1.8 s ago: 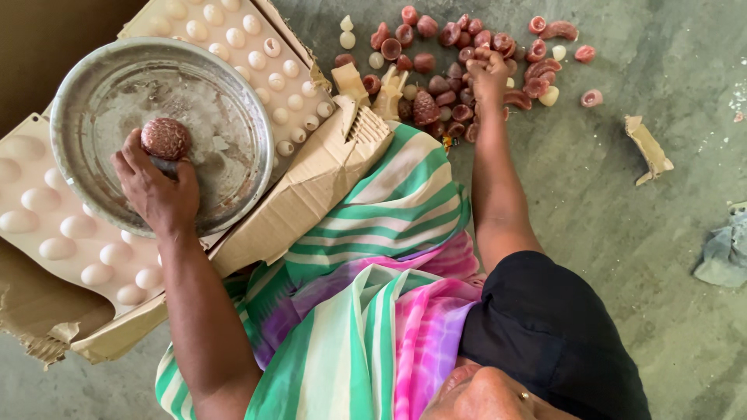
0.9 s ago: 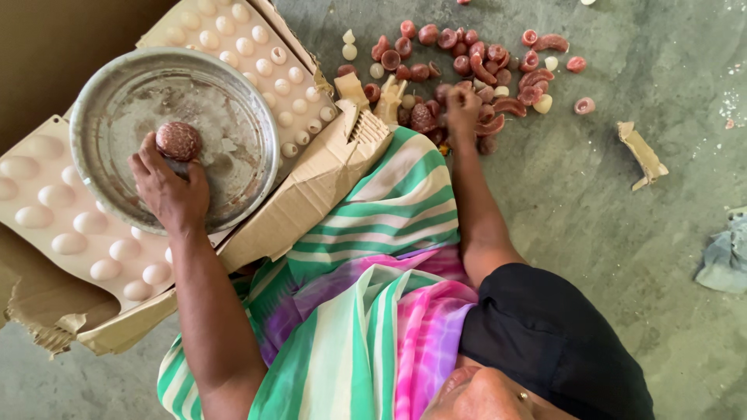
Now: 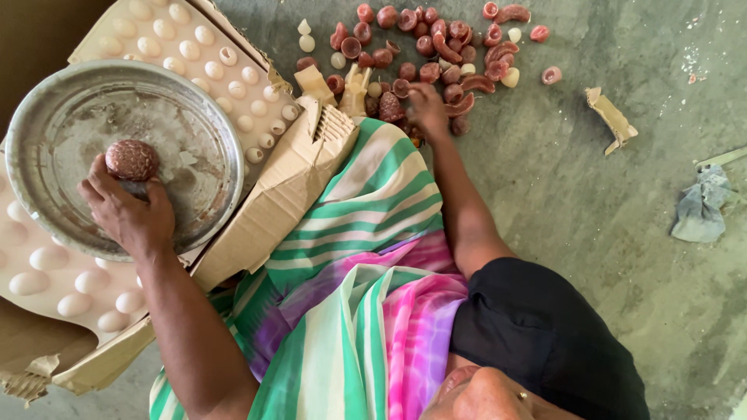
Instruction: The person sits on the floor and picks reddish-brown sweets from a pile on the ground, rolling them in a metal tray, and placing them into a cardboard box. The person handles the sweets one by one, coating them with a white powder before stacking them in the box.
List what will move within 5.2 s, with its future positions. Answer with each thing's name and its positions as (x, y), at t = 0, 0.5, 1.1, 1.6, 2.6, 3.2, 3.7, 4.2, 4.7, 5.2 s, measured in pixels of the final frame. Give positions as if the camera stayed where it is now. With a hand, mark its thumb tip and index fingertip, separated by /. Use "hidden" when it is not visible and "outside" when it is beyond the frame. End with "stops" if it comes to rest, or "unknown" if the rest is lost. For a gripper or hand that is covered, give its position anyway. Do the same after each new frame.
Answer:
dark brown oval sweet: (134, 188) (136, 185) hidden hidden (47, 191) (74, 180) stops
smooth reddish-brown round sweet: hidden hidden hidden outside (123, 121) (134, 126) (130, 129) (133, 122) (137, 127) (137, 127)
smooth reddish-brown round sweet: hidden hidden hidden (252, 51) hidden hidden hidden hidden (163, 119) (108, 113)
left hand: (150, 192)/(102, 159) (151, 189)/(104, 158) (151, 169)/(91, 147) (131, 184)/(70, 163) (69, 186)/(0, 190) (91, 189)/(41, 181) (91, 194)/(35, 180) (90, 192)/(34, 177) (90, 195)/(18, 183) (87, 199)/(22, 185)
right hand: (416, 86)/(415, 81) (434, 93)/(445, 82) (409, 73)/(431, 60) outside/(214, 4) (113, 160)/(83, 127) (134, 144)/(86, 121) (131, 150)/(91, 127) (132, 147)/(102, 117) (107, 103)/(108, 88) (110, 122)/(76, 100)

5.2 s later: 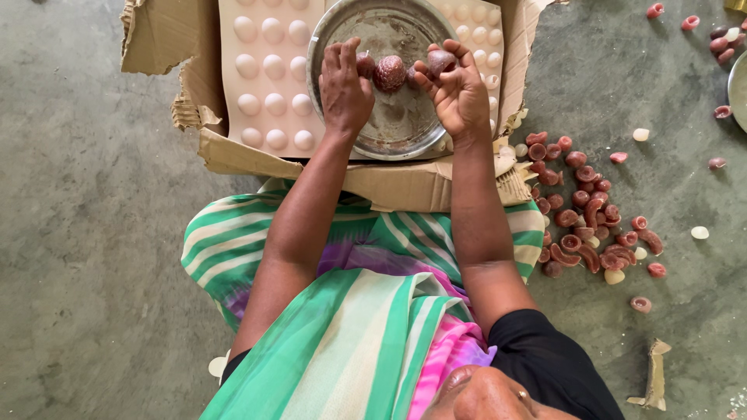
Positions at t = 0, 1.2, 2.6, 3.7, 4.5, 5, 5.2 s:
smooth reddish-brown round sweet: (441, 63) (392, 108) (401, 106) stops
left hand: (356, 81)/(353, 39) (353, 84)/(354, 43) (353, 91)/(365, 54) stops
right hand: (448, 71)/(446, 42) (388, 121)/(393, 95) (562, 237)/(590, 231) (531, 238)/(563, 239) (614, 277)/(652, 279) (585, 242)/(599, 230) (528, 216)/(535, 201)

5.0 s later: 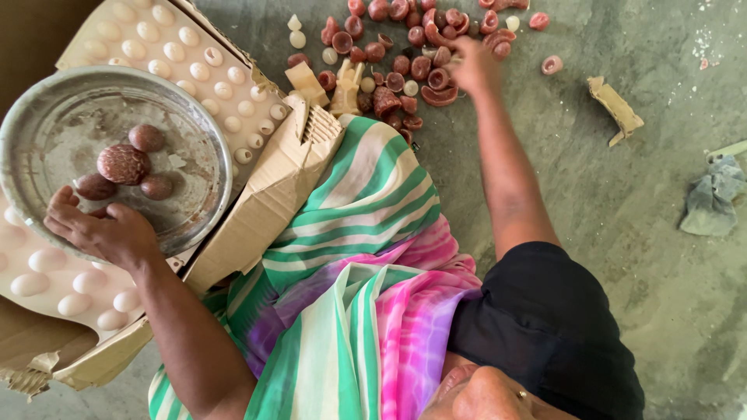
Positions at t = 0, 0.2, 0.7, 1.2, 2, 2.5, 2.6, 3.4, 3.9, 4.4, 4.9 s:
glossy reddish round sweet: hidden hidden hidden hidden hidden hidden hidden outside (173, 59) (81, 130) (94, 129)
glossy reddish-brown round sweet: hidden hidden hidden hidden hidden hidden hidden hidden (145, 195) (141, 142) (141, 121)
dark maroon round sweet: hidden hidden hidden hidden hidden hidden hidden hidden (188, 189) (184, 150) (182, 135)
left hand: (111, 222)/(74, 191) (115, 220)/(78, 194) (113, 223)/(77, 195) (112, 220)/(74, 193) (109, 217)/(68, 190) (110, 216)/(64, 187) (110, 215)/(64, 186) (104, 215)/(60, 198) (155, 201)/(89, 198) (99, 142)/(53, 138) (109, 133)/(83, 121)
right hand: (446, 72)/(446, 49) (380, 111)/(371, 94) (421, 82)/(428, 76) (373, 81)/(381, 69) (369, 27)/outside (382, 15)/(377, 2) (360, 20)/(357, 16) (261, 15)/outside (122, 169)/(133, 188) (128, 97)/(127, 122) (134, 76)/(126, 98)

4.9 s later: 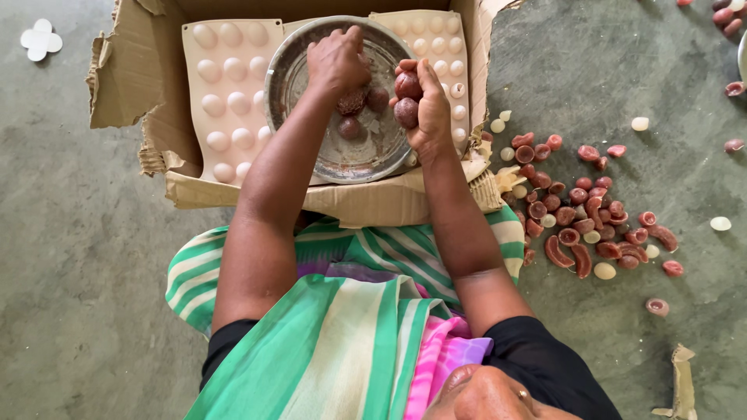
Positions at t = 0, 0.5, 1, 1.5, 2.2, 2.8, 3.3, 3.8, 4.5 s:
glossy reddish-brown round sweet: (407, 85) (411, 87) hidden hidden (385, 71) (369, 114) stops
dark maroon round sweet: (406, 112) (411, 113) hidden hidden (394, 109) hidden hidden (391, 127) hidden
left hand: (359, 68)/(355, 49) (349, 53)/(324, 34) (311, 70)/(304, 71) (308, 69)/(302, 68) (345, 143)/(347, 84) (341, 139)/(341, 84) (343, 136)/(341, 83) (356, 145)/(344, 85) (332, 109)/(312, 82)
right hand: (427, 61)/(406, 65) (415, 64)/(408, 66) (378, 107)/(383, 88) (378, 103)/(379, 85) (379, 73)/(378, 59) (360, 125)/(359, 103) (367, 118)/(378, 106) (369, 93)/(374, 93) (411, 59)/(383, 57)

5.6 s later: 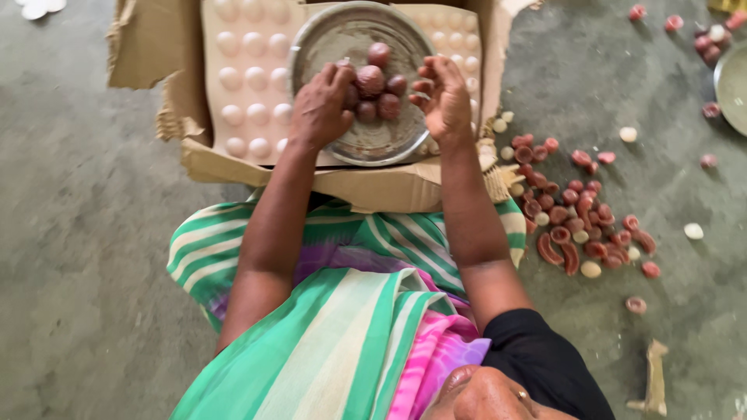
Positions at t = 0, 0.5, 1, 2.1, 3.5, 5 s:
red dome-shaped sweet: hidden hidden hidden (598, 130) (388, 77) hidden
red hollow dome sweet: hidden hidden hidden (578, 127) hidden (409, 58)
left hand: (348, 113)/(350, 74) (349, 103)/(359, 81) (355, 97)/(363, 74) (361, 96)/(367, 76) (391, 96)/(387, 56) (372, 21)/(359, 34)
right hand: (442, 60)/(433, 61) (515, 82)/(511, 78) (537, 148)/(557, 141) (592, 128)/(591, 117) (409, 61)/(405, 64) (415, 44)/(409, 50)

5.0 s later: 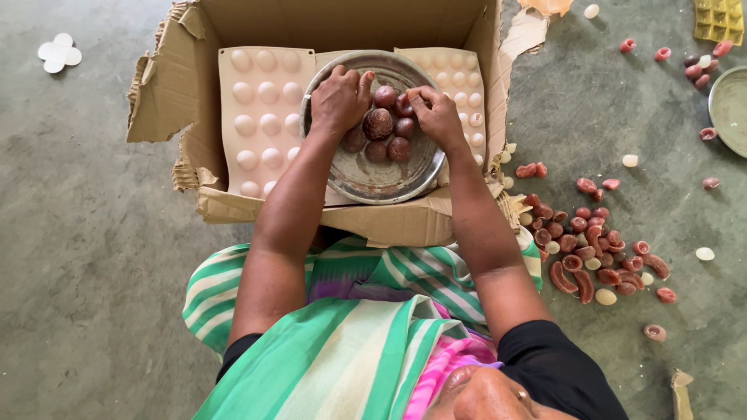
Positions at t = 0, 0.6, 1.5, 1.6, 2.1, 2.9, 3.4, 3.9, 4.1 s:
left hand: (369, 74)/(357, 85) (346, 154)/(357, 78) (341, 162)/(358, 84) (343, 162)/(358, 84) (345, 162)/(356, 84) (347, 160)/(352, 79) (340, 153)/(350, 85) stops
right hand: (409, 92)/(404, 98) (405, 168)/(405, 88) (404, 167)/(401, 86) (403, 166)/(400, 86) (404, 165)/(394, 87) (405, 158)/(401, 81) (412, 141)/(405, 91) (408, 139)/(399, 92) (407, 138)/(400, 92)

